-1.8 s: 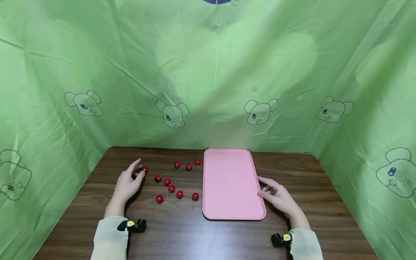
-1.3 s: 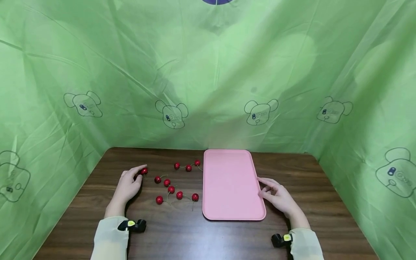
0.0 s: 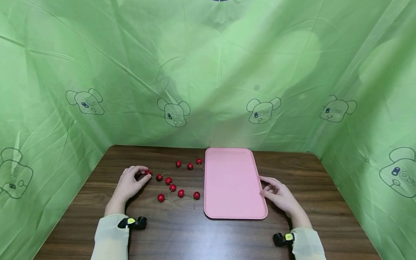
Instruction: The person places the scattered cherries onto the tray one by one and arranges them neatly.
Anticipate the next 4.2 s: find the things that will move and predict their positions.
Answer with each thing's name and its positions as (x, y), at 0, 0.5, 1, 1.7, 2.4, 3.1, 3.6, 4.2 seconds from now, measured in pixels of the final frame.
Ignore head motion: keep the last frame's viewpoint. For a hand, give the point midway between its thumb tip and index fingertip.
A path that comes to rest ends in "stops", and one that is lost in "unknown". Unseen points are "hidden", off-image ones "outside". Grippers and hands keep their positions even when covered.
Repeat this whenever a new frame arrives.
red cherry: (148, 173) (149, 174) (149, 173) (146, 170) (159, 157) (198, 147) (224, 151) (244, 161)
left hand: (146, 173) (145, 173) (146, 174) (144, 171) (158, 157) (199, 148) (225, 152) (244, 162)

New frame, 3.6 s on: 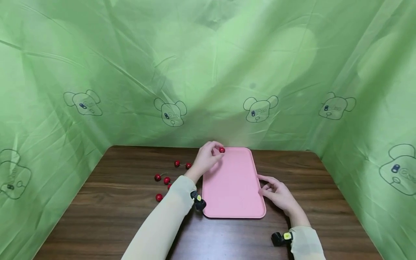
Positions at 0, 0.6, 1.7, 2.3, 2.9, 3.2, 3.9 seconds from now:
red cherry: (222, 150) (242, 160) (247, 169) stops
left hand: (223, 151) (243, 161) (249, 170) (246, 167) (240, 170) (229, 163) (182, 152)

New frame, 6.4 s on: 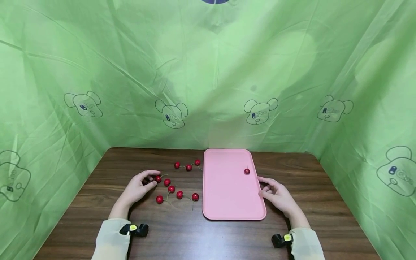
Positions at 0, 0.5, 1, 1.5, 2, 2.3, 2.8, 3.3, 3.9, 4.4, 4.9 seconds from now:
red cherry: (158, 179) (159, 179) (159, 179) (159, 178) (158, 177) (158, 176) (156, 176) (155, 172) (155, 169) (161, 163) (168, 157)
left hand: (155, 179) (156, 180) (156, 180) (157, 180) (156, 179) (156, 178) (154, 177) (152, 174) (153, 171) (159, 164) (167, 159)

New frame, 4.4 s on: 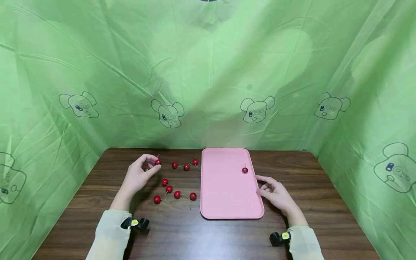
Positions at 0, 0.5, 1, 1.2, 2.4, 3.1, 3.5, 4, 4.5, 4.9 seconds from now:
red cherry: (158, 163) (165, 157) (178, 153) (185, 152) (223, 157) (232, 163) (234, 167) stops
left hand: (156, 164) (164, 159) (178, 155) (184, 154) (224, 157) (233, 164) (235, 168) (237, 170) stops

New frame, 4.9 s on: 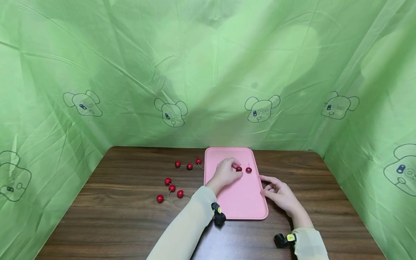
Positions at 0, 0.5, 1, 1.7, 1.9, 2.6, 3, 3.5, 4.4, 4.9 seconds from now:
left hand: (241, 171) (240, 172) (239, 170) (230, 160) (224, 158) (192, 155) (172, 158) (159, 165) (161, 173) (166, 180)

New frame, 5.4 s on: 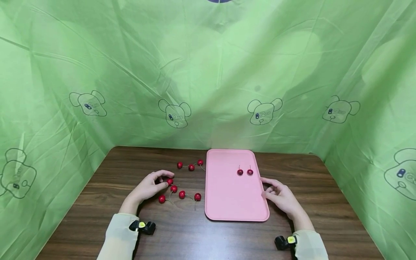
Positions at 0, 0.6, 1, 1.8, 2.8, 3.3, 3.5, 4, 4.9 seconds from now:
red cherry: (170, 181) (170, 181) (171, 182) (171, 182) (170, 181) (169, 179) (168, 178) (167, 176) (176, 162)
left hand: (169, 182) (168, 182) (170, 183) (170, 185) (168, 183) (167, 182) (167, 181) (167, 179) (174, 164)

